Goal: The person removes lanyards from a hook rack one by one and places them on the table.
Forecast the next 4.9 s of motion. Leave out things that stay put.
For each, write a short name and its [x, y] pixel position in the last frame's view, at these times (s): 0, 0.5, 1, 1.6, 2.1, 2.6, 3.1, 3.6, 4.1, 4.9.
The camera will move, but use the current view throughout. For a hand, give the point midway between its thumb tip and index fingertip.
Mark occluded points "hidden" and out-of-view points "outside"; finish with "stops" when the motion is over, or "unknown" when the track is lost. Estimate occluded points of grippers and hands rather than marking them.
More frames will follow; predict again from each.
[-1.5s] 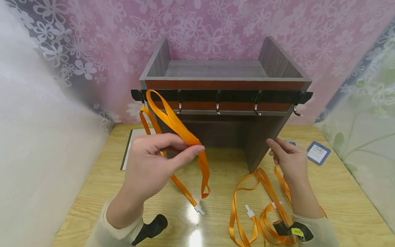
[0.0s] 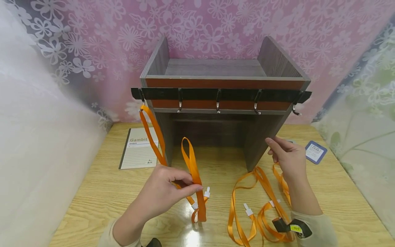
orange lanyard with white clip: [197, 184] [198, 189] [200, 197] [202, 204] [204, 200] stops
left hand: [205, 190] [205, 194] [205, 193] [207, 199] [209, 202] [208, 198] [204, 189] [196, 181] [168, 177] [170, 161]

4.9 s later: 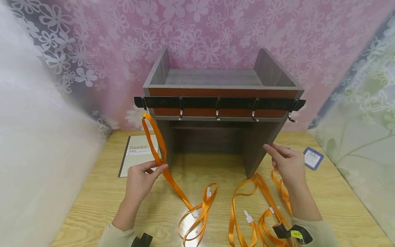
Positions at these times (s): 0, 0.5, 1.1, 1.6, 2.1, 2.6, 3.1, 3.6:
orange lanyard with white clip: [162, 165] [163, 164] [158, 160] [145, 167] [134, 173] [139, 182] [147, 202] [146, 204]
left hand: [170, 167] [171, 168] [167, 166] [151, 173] [139, 179] [144, 187] [153, 204] [153, 206]

